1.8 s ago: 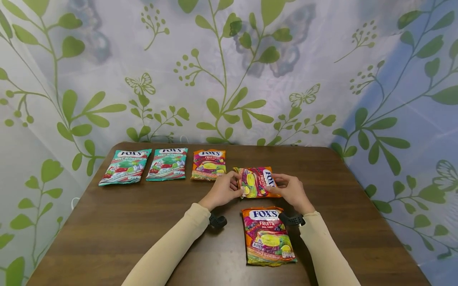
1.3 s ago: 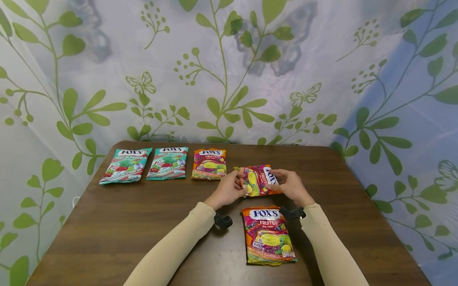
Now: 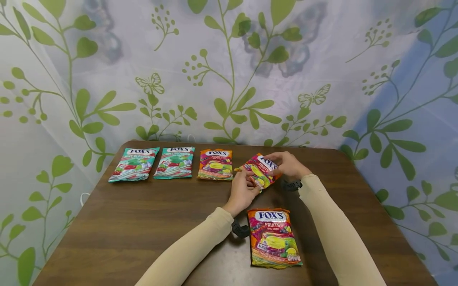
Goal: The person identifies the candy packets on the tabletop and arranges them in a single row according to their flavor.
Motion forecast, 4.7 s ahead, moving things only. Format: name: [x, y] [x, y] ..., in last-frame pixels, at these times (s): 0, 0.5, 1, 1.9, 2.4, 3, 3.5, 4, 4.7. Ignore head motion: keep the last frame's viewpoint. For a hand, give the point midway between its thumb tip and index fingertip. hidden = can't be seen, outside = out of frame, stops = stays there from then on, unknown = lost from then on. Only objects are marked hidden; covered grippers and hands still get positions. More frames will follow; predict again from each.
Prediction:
left hand: [261, 181] [263, 180] [264, 180] [266, 180] [266, 182] [263, 186] [258, 192] [255, 201] [251, 220]
right hand: [270, 165] [264, 161] [256, 158] [254, 159] [255, 159] [260, 151] [273, 166] [287, 192] [302, 224]

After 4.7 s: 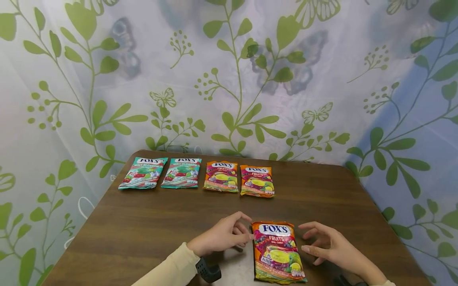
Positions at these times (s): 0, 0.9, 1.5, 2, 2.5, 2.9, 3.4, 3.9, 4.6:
orange Fox's Fruits candy packet: [278, 251] [278, 251] [278, 251] [278, 251] [278, 249] [279, 241] [286, 226] [293, 207] [299, 190]
left hand: [255, 230] [263, 245] [266, 246] [267, 245] [267, 243] [270, 236] [277, 220] [284, 201] [291, 186]
right hand: [306, 236] [299, 245] [298, 249] [297, 249] [297, 248] [299, 242] [305, 227] [311, 208] [315, 191]

